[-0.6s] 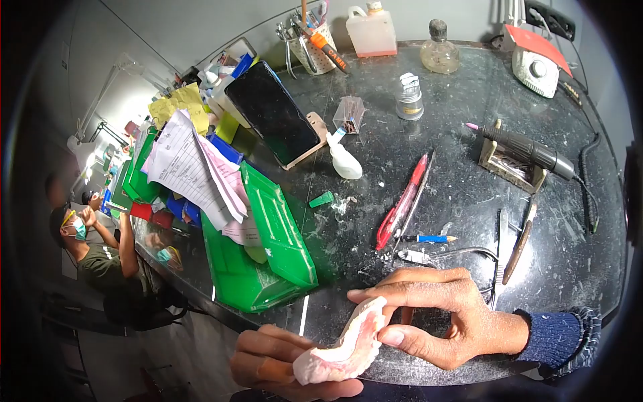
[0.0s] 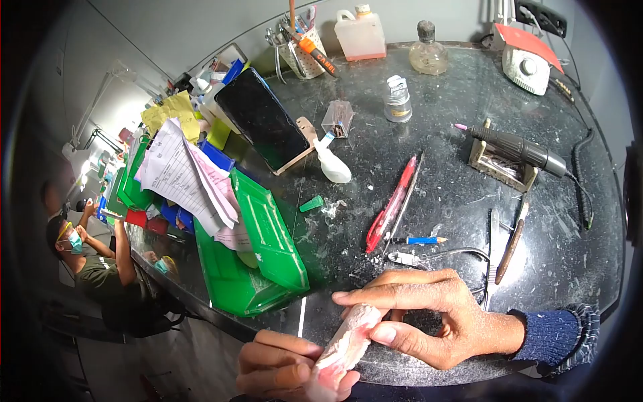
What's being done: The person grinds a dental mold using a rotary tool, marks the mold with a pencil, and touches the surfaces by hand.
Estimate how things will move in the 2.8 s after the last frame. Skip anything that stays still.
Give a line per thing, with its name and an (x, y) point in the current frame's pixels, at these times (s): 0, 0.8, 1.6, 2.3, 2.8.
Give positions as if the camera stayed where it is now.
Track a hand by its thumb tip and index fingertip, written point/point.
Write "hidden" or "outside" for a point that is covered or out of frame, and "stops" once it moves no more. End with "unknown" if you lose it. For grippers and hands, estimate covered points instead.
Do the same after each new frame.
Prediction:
white and pink dental mold: (344, 352) (347, 358) (332, 354) (310, 362) (329, 359)
left hand: (330, 380)/(322, 365) (350, 385)/(331, 377) (299, 393)/(241, 320) (296, 385)/(272, 294) (323, 383)/(296, 302)
right hand: (372, 340)/(341, 298) (374, 336)/(346, 326) (372, 340)/(342, 327) (364, 375)/(348, 337) (366, 379)/(333, 388)

